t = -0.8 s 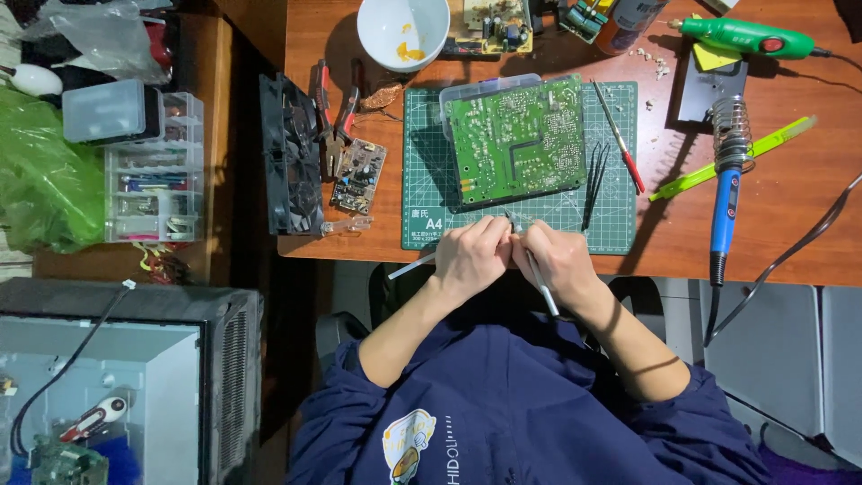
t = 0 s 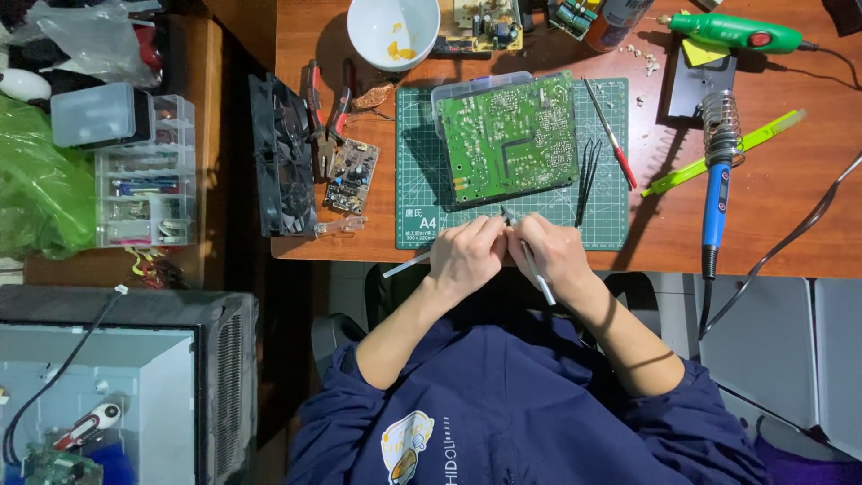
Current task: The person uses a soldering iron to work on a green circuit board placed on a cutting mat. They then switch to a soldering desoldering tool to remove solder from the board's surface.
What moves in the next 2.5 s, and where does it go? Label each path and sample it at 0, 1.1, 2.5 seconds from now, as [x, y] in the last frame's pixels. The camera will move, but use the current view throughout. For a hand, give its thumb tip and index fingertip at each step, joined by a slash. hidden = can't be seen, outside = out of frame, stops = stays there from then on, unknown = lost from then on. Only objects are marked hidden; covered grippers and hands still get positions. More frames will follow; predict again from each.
silver craft knife: [531, 263] [548, 270] [574, 269]
left hand: [498, 229]/[493, 244] [497, 223]/[497, 229] [501, 223]/[499, 222]
right hand: [517, 232]/[525, 247] [534, 237]/[537, 247] [557, 225]/[561, 236]

